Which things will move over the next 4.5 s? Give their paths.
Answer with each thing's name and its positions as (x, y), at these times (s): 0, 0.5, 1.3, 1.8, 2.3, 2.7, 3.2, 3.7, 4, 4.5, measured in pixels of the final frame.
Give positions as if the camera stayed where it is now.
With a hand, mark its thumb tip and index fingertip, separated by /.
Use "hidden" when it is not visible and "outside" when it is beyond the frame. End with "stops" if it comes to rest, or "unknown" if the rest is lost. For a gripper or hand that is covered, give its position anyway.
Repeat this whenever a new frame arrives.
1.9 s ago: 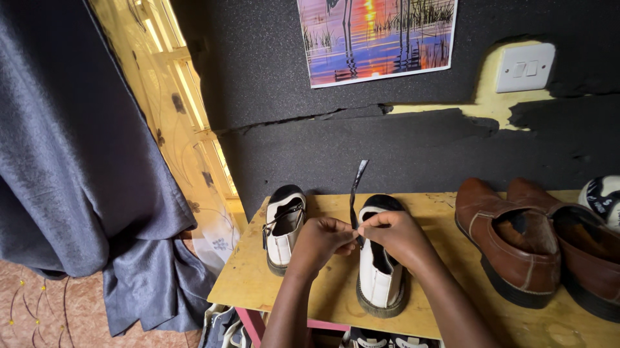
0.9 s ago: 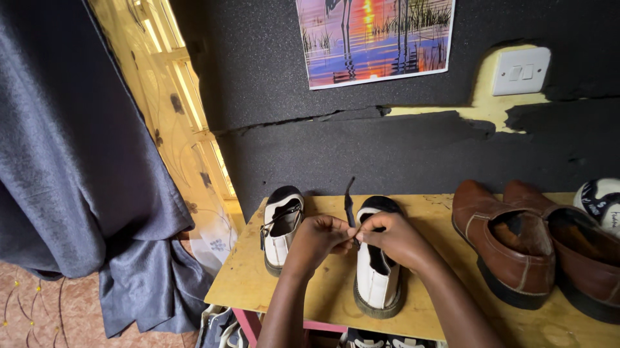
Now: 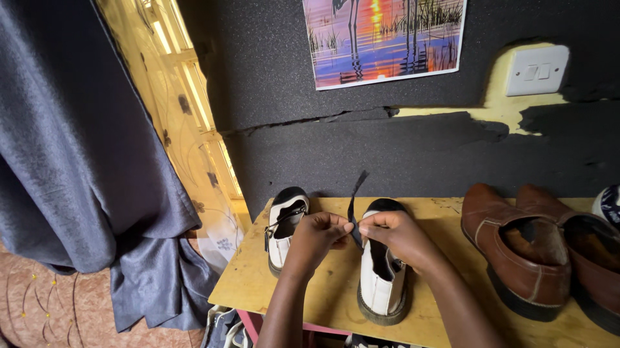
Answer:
left hand: (350, 225)/(348, 228) (351, 226)/(353, 226) (351, 217)/(355, 217) (361, 212)/(361, 209) (363, 215)/(370, 212) (363, 215)/(366, 212) (368, 206)/(371, 197) (370, 223)/(374, 221) (368, 221)/(371, 222) (371, 212)/(374, 209)
right hand: (361, 227)/(357, 235) (359, 229)/(358, 236) (359, 230)/(361, 237) (363, 217)/(363, 222) (370, 216)/(368, 217) (373, 214)/(369, 217) (373, 218)/(372, 229) (374, 234)/(374, 243) (372, 233)/(375, 242) (382, 220)/(379, 223)

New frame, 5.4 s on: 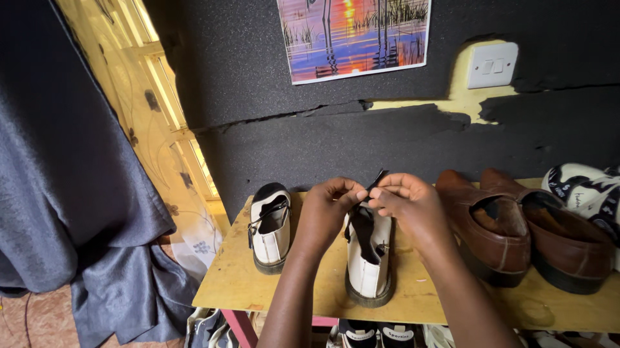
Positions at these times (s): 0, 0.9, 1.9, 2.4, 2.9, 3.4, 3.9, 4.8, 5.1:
left hand: (363, 192)/(363, 194) (364, 187)/(365, 192) (369, 213)/(369, 218) (374, 214)/(373, 216) (377, 223)/(378, 223) (377, 224)/(383, 224) (379, 227)/(383, 227) stops
right hand: (378, 191)/(376, 188) (378, 222)/(379, 221) (382, 240)/(385, 235) (393, 230)/(391, 219) (394, 232)/(391, 221) stops

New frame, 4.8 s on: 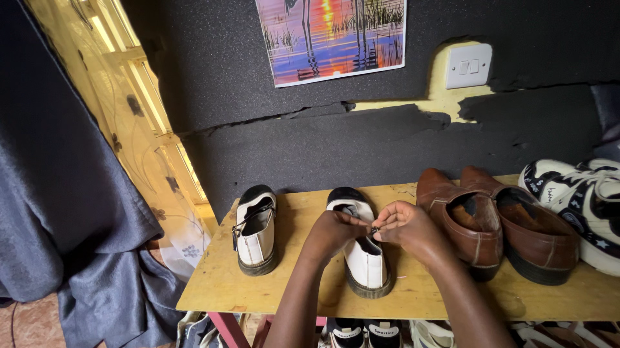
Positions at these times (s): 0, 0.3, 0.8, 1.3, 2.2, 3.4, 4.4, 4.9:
left hand: (366, 229)/(367, 229) (365, 229)/(366, 228) (367, 230)/(363, 232) (368, 230)/(362, 232) (368, 229)/(363, 231) (365, 239)/(363, 231) (369, 221)/(369, 219) (360, 212)/(361, 215)
right hand: (377, 233)/(377, 221) (378, 234)/(377, 222) (382, 231)/(377, 221) (381, 232)/(382, 236) (382, 233)/(378, 234) (377, 228)/(379, 237) (383, 211)/(382, 217) (373, 231)/(370, 227)

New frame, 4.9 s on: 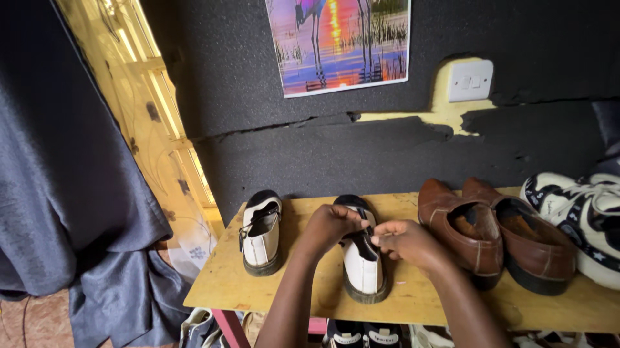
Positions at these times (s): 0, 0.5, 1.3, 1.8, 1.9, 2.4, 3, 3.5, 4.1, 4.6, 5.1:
left hand: (362, 219)/(363, 222) (346, 239)/(343, 226) (348, 238)/(347, 229) (347, 231)/(347, 227) (345, 230)/(346, 228) (357, 232)/(355, 225) (357, 227)/(355, 228) (353, 226)/(353, 225) (353, 226)/(349, 229) (354, 227)/(350, 229) (359, 225)/(358, 218)
right hand: (374, 239)/(372, 235) (376, 236)/(374, 241) (373, 229)/(374, 223) (368, 233)/(369, 225) (366, 234)/(366, 227) (367, 229)/(365, 224) stops

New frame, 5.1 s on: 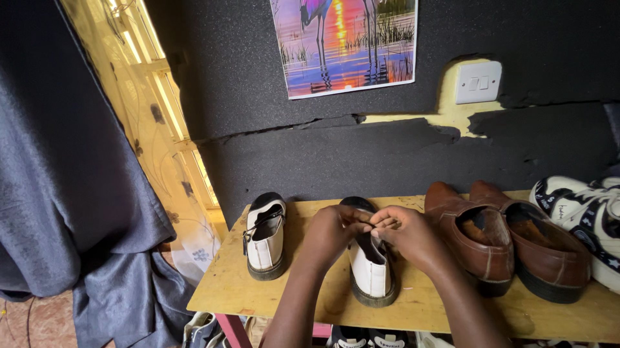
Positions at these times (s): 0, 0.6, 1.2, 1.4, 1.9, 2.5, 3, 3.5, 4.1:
left hand: (367, 228)/(366, 221) (364, 222)/(360, 228) (362, 229)/(359, 231) (355, 229)/(355, 230) (358, 234)/(352, 235) (363, 232)/(361, 232) (384, 232)/(381, 224) (378, 240)/(380, 235) (392, 248)/(390, 239)
right hand: (374, 231)/(372, 223) (377, 231)/(371, 224) (371, 229)/(370, 229) (374, 228)/(374, 228) (372, 229)/(373, 229) (379, 226)/(378, 216) (398, 255)/(392, 247) (394, 244)/(392, 247) (393, 234)/(394, 236)

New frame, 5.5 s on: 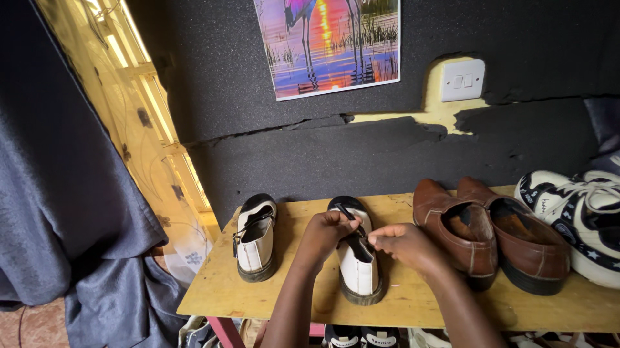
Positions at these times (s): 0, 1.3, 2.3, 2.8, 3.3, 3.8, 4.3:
left hand: (356, 221)/(355, 230) (347, 219)/(350, 225) (335, 218)/(341, 223) (343, 211)/(343, 219) (359, 238)/(358, 229) (353, 238)/(355, 236) (347, 235)/(339, 226)
right hand: (371, 240)/(370, 240) (365, 241)/(364, 242) (363, 241)/(361, 245) (360, 239)/(362, 238) (370, 233)/(369, 231) (369, 235)/(369, 230) (356, 244)/(358, 239)

